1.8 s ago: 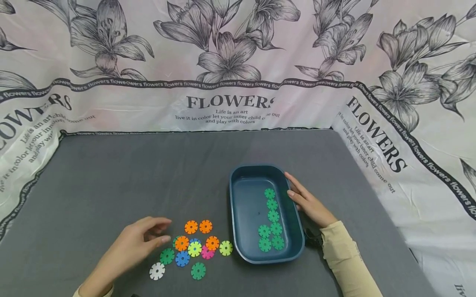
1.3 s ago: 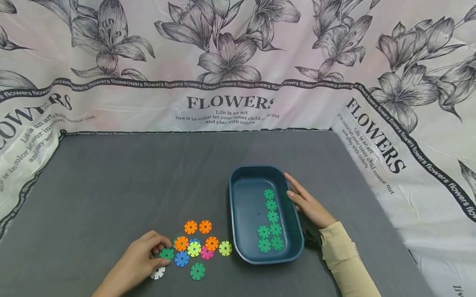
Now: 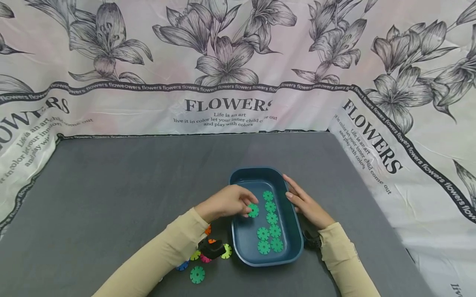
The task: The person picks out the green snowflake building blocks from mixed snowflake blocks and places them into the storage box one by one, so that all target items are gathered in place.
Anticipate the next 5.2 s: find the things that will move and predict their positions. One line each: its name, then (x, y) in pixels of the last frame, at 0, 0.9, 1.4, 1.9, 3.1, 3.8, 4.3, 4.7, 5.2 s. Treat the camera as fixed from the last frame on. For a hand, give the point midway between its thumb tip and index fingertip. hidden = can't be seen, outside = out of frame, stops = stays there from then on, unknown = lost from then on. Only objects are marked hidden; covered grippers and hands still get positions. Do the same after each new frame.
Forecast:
green snowflake block: (253, 210) (260, 217) stops
green snowflake block: hidden hidden hidden hidden (174, 246) (175, 209) (249, 193) (254, 198) (257, 203)
left hand: (255, 206) (265, 214) (266, 214) (264, 208) (185, 246) (183, 206) (251, 190) (258, 194) (261, 201)

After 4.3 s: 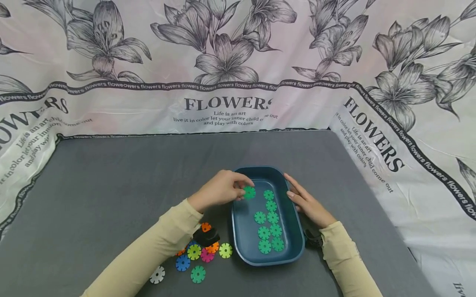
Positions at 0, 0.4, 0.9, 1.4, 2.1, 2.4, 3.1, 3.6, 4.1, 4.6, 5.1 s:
green snowflake block: (249, 192) (255, 197) (257, 203) (261, 204) hidden hidden (259, 206) stops
green snowflake block: (198, 274) (198, 274) (198, 274) (198, 274) (198, 274) (198, 274) (198, 274) (195, 274) (206, 231) (248, 195) (257, 189)
left hand: (251, 189) (259, 193) (262, 200) (267, 208) (265, 228) (267, 225) (197, 255) (208, 277) (213, 225) (249, 190) (259, 183)

